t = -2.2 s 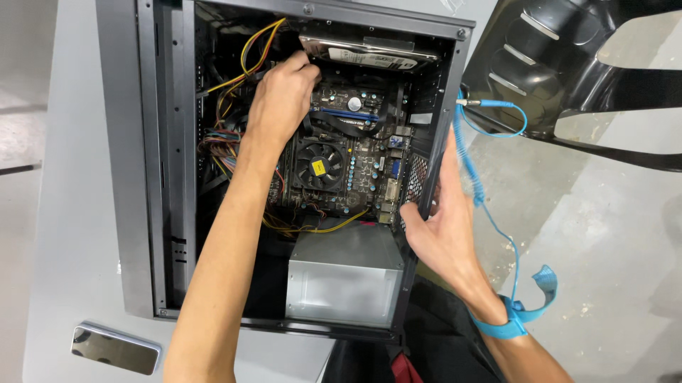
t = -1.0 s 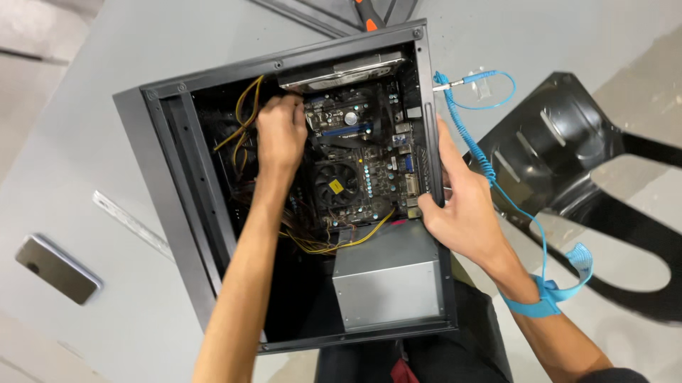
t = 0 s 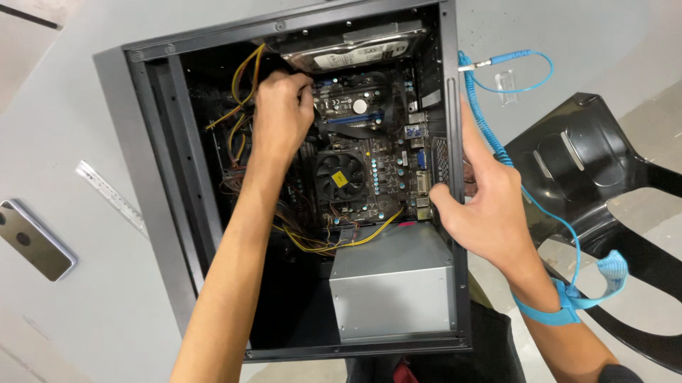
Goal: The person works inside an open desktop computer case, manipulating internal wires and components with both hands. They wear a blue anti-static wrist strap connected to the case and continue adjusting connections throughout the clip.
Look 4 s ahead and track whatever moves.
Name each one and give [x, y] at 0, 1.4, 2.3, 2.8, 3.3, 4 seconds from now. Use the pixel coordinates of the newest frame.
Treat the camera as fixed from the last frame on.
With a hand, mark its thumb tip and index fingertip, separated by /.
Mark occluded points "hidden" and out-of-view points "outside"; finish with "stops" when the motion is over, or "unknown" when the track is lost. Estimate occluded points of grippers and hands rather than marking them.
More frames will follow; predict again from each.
open black desktop computer case: [300, 186] [299, 184] [301, 182] [302, 182] [306, 183] [317, 181]
left hand: [305, 88]/[312, 80] [299, 81]/[296, 87] [299, 85]/[298, 85] [298, 85]/[302, 83] [312, 87]/[304, 90] [286, 110]/[305, 89]

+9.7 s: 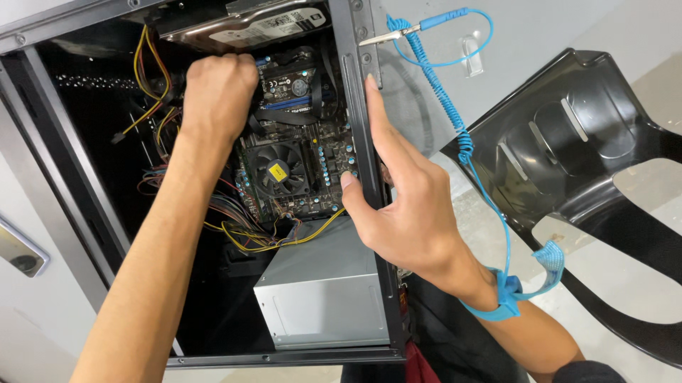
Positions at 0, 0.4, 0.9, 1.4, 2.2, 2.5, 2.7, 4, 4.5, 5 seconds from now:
open black desktop computer case: [207, 177] [206, 177] [206, 177] [205, 175] [204, 185] [203, 192] [198, 195] [199, 194] [192, 196] [194, 201]
left hand: [233, 76]/[236, 77] [225, 82]/[234, 75] [224, 79]/[233, 74] [233, 80]/[238, 79] [218, 89]/[222, 80] [206, 72]/[209, 74] [229, 88]/[235, 79] [236, 67]/[236, 62] [241, 64]/[241, 63] [220, 74]/[229, 69]

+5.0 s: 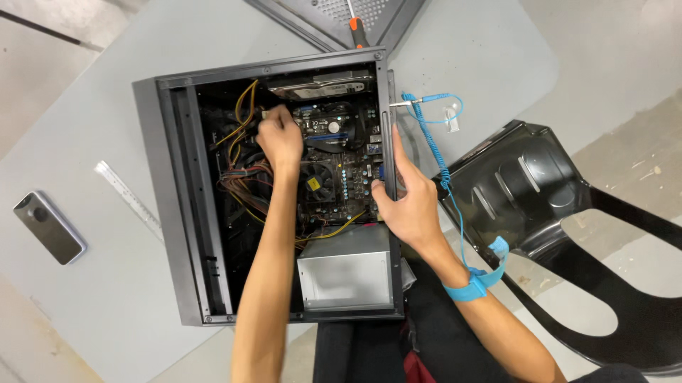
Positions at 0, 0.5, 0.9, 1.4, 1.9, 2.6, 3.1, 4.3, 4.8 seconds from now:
flat black SATA cable: [321, 147] [323, 145] [323, 145] [326, 146] [333, 143] [336, 143] [331, 142] stops
left hand: [284, 114]/[288, 111] [275, 172]/[281, 168] [271, 162]/[272, 161] [313, 137]/[306, 134] [299, 114]/[302, 113] [298, 105]/[300, 107] [292, 110]/[291, 108] [293, 121]/[291, 110] [293, 120]/[297, 114]
right hand: [380, 183]/[395, 128] [384, 179]/[399, 124] [384, 181]/[402, 130] [381, 181]/[399, 132] [377, 177]/[398, 129] [380, 180]/[400, 133] [384, 179]/[400, 132] [380, 179]/[399, 137] [375, 184]/[397, 142]

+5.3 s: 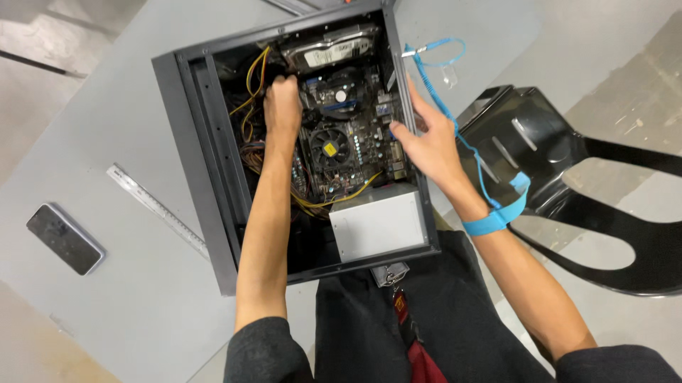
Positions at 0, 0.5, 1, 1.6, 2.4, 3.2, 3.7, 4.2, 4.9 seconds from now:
left hand: [289, 94]/[293, 88] [289, 87]/[292, 84] [288, 88]/[291, 85] [288, 89]/[294, 79] [285, 83]/[291, 82] [287, 81]/[292, 83] stops
right hand: [387, 122]/[403, 75] [392, 121]/[402, 73] [393, 127]/[401, 80] [392, 125]/[398, 80] [393, 122]/[391, 111] [393, 121]/[395, 117] [393, 121]/[391, 111] [394, 121]/[389, 92] [392, 121]/[389, 105]

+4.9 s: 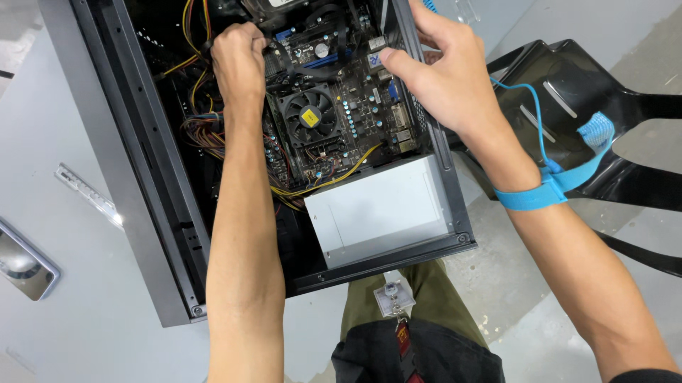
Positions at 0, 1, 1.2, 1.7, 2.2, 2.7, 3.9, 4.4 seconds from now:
right hand: [387, 56]/[381, 32] [387, 56]/[393, 50] [388, 56]/[398, 54] [387, 55]/[396, 54] [388, 54]/[391, 48] [388, 54]/[397, 57] [387, 54]/[411, 64] [387, 54]/[408, 61]

